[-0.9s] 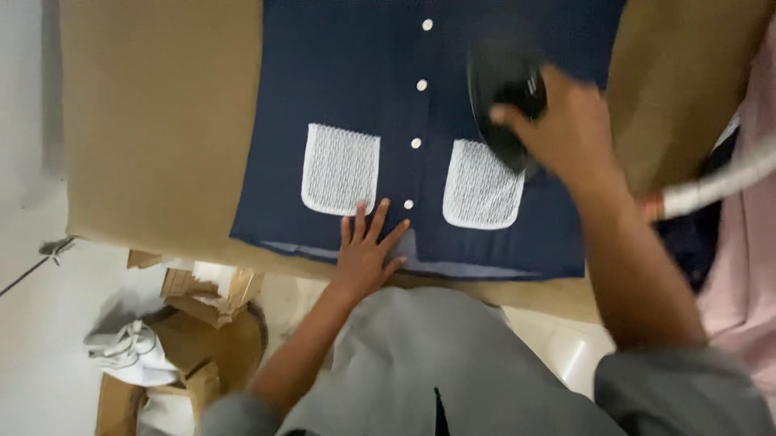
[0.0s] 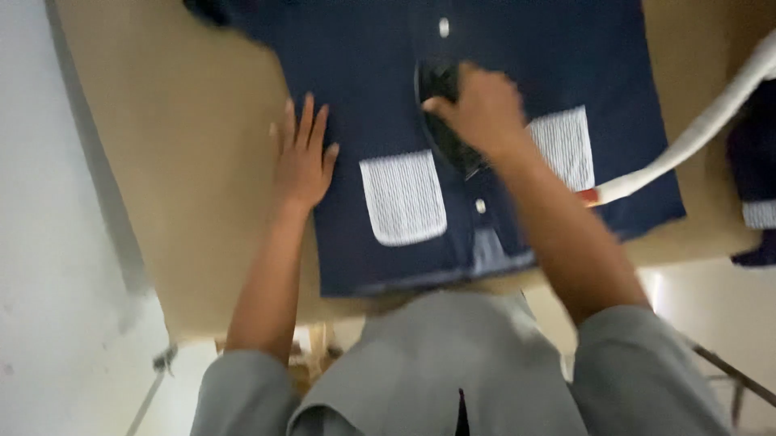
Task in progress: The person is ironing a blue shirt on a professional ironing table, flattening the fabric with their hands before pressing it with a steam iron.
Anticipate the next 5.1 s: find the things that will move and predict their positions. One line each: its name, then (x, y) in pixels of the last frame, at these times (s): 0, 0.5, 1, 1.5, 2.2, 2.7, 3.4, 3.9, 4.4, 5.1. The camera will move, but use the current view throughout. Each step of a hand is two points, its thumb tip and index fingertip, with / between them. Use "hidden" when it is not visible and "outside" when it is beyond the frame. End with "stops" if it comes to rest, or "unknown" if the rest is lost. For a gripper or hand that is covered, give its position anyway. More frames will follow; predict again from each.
black steam iron: (451, 117) (351, 33) outside (512, 51) (638, 136) (760, 77) stops
navy blue shirt with white pockets: (461, 121) (461, 121) (461, 121) (461, 121) (441, 99) (441, 93) (450, 230) (445, 238) (450, 232) (454, 238)
left hand: (337, 143)/(325, 107) (322, 178)/(291, 149) (321, 180)/(296, 151) (321, 181)/(296, 158) (303, 265)/(299, 264) (319, 289)/(313, 288) (339, 263)/(334, 249) (325, 184)/(324, 183) (370, 203)/(338, 158) (347, 183)/(337, 178)
right hand: (423, 105)/(464, 90) (308, 37)/outside outside (464, 37)/(490, 7) (622, 115)/(649, 99) (636, 192)/(650, 188) (572, 216)/(581, 208) (571, 149)/(594, 123) (519, 145)/(507, 105) (512, 115)/(501, 103)

